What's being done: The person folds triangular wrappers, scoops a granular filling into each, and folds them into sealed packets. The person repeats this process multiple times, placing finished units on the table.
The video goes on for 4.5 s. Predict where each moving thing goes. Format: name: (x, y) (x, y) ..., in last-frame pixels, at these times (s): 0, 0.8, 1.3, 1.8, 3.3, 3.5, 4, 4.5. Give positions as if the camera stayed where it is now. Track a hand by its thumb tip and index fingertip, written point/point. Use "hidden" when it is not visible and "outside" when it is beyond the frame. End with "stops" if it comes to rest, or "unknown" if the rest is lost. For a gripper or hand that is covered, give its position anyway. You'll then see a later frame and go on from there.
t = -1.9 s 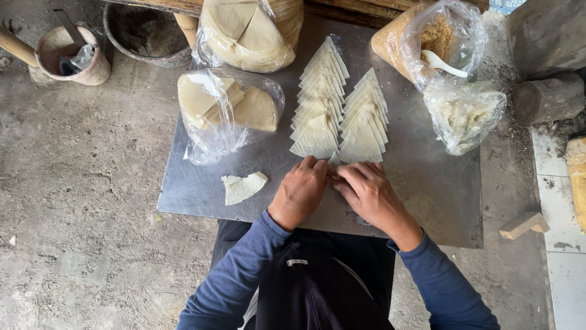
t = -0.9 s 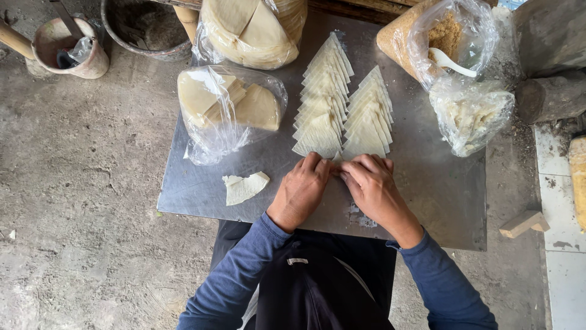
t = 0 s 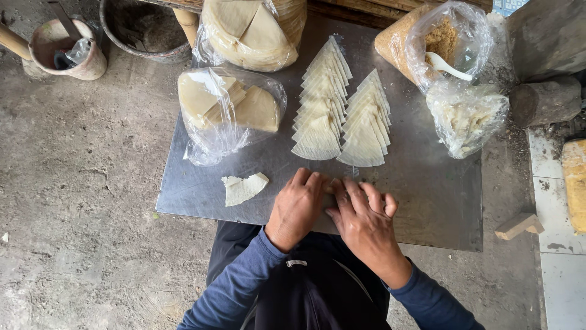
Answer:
triangular pastry wrapper: (329, 187) (334, 172) (336, 271) hidden hidden hidden hidden hidden
triangular pastry wrapper: (318, 141) (318, 141) (318, 141) (318, 141) (332, 163) (330, 174) (330, 185) (330, 186)
left hand: (322, 189)/(324, 180) (323, 178)/(326, 167) (302, 173)/(298, 159) (295, 148)/(288, 148) (313, 174)/(311, 163) (313, 184)/(306, 172) (312, 190)/(306, 184) (313, 191)/(307, 185)
right hand: (329, 210)/(337, 184) (341, 184)/(339, 168) (345, 270)/(339, 261) (325, 221)/(326, 214) (334, 187)/(329, 174) (326, 206)/(322, 193) (452, 75)/(461, 63) (456, 69)/(452, 69)

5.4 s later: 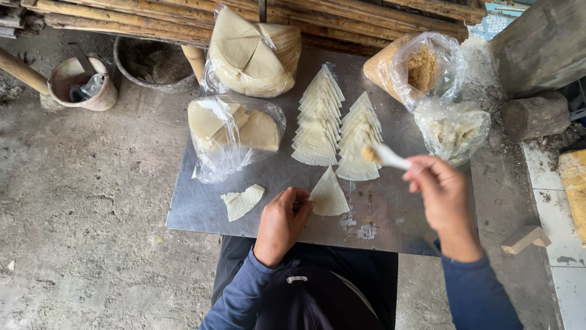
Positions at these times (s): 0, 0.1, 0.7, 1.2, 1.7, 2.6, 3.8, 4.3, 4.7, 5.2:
white plastic spoon: (388, 158) (363, 182) (338, 196) (335, 198) (450, 110) (416, 88) stops
triangular pastry wrapper: (328, 195) (328, 196) (328, 194) (327, 193) (328, 193) (328, 194) (328, 186) stops
left hand: (313, 204)/(305, 196) (311, 203)/(305, 197) (310, 202)/(306, 195) (309, 203)/(306, 195) (311, 202)/(308, 194) (316, 204)/(315, 194) (323, 205)/(321, 194) (318, 211)/(322, 199) (321, 211)/(323, 198) (326, 214)/(324, 196)
right hand: (415, 168)/(409, 164) (390, 189)/(382, 185) (366, 214)/(359, 200) (361, 216)/(353, 204) (478, 141)/(474, 136) (347, 210)/(346, 202) (338, 207)/(336, 197) (335, 213)/(330, 201) (334, 210)/(330, 197) (337, 205)/(330, 194)

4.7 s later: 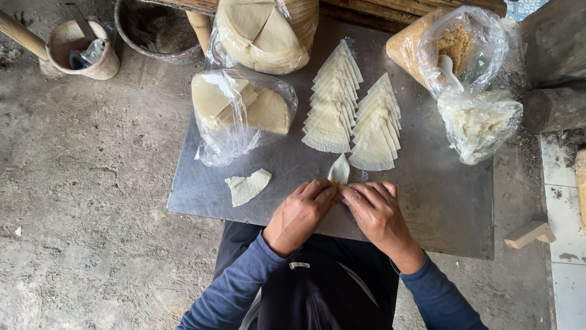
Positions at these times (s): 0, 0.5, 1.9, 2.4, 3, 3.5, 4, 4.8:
left hand: (330, 202)/(333, 189) (336, 206)/(335, 187) (331, 191)/(331, 181) (328, 182)/(329, 178) (330, 178)/(328, 172) (330, 178)/(328, 172) (334, 171)/(332, 166) (333, 170)/(330, 164)
right hand: (344, 201)/(341, 187) (348, 196)/(341, 184) (342, 190)/(342, 183) (340, 188)/(341, 179) (341, 184)/(342, 176) (341, 181)/(342, 173) (341, 177)/(343, 171) (344, 174)/(344, 162)

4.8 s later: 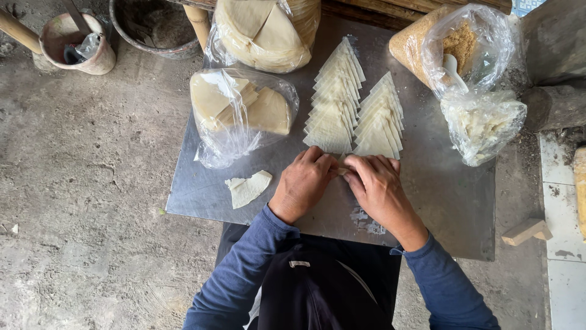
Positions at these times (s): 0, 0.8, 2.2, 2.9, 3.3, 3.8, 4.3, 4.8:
triangular pastry wrapper: (340, 169) (329, 181) (343, 172) hidden hidden hidden hidden hidden
triangular pastry wrapper: (376, 142) (376, 142) (376, 142) (376, 142) (376, 142) (369, 147) (410, 108) (342, 180)
left hand: (335, 172)/(331, 166) (317, 183)/(320, 165) (311, 178)/(313, 165) (316, 181)/(318, 169) (319, 183)/(320, 172) (319, 184)/(321, 175) stops
right hand: (345, 177)/(346, 164) (323, 201)/(342, 165) (344, 181)/(348, 172) (322, 237)/(319, 224) (370, 209)/(369, 196) (374, 154)/(374, 150) (423, 106)/(421, 103) (340, 208)/(337, 196)

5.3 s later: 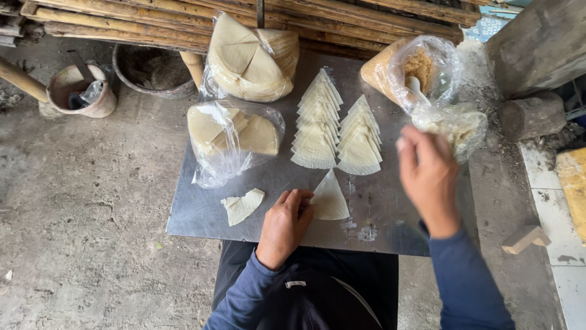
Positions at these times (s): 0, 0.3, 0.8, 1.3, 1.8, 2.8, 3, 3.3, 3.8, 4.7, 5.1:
white plastic spoon: (418, 91) (415, 88) (423, 85) (423, 88) (422, 115) (341, 204) (348, 202) (402, 160) (419, 93) stops
left hand: (310, 208)/(309, 194) (310, 210)/(306, 196) (311, 209)/(306, 197) (311, 209)/(306, 198) (310, 207)/(303, 196) (305, 206)/(303, 196) (307, 207)/(303, 196) (310, 205)/(305, 197) (313, 206)/(312, 198) (321, 212)/(319, 201) (321, 214)/(322, 204)
right hand: (403, 141)/(406, 132) (419, 97)/(428, 86) (433, 96)/(436, 96) (444, 95)/(441, 94) (449, 137)/(446, 130) (373, 216)/(367, 210) (378, 212)/(376, 205) (434, 179)/(432, 172) (432, 119)/(440, 99) (344, 212)/(341, 205) (333, 215)/(332, 203)

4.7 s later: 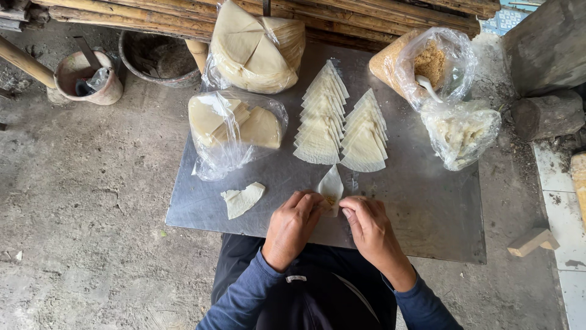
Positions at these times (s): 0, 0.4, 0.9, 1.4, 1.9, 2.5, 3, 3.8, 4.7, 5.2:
triangular pastry wrapper: (331, 191) (329, 185) (330, 183) (331, 183) (332, 183) (332, 184) (333, 182) (333, 177) stops
left hand: (321, 208)/(320, 198) (322, 210)/(323, 200) (321, 213)/(324, 199) (321, 208)/(325, 197) (325, 196)/(325, 189) (326, 187)/(324, 181) (324, 194)/(324, 190) (328, 188)/(325, 182) (329, 183)/(323, 178) (327, 178)/(323, 175)
right hand: (345, 209)/(343, 202) (334, 211)/(333, 199) (332, 219)/(332, 204) (334, 213)/(333, 199) (341, 194)/(338, 190) (334, 204)/(334, 195) (335, 199)/(338, 190) (332, 196)/(334, 189) (336, 188)/(334, 177) (338, 182)/(338, 172)

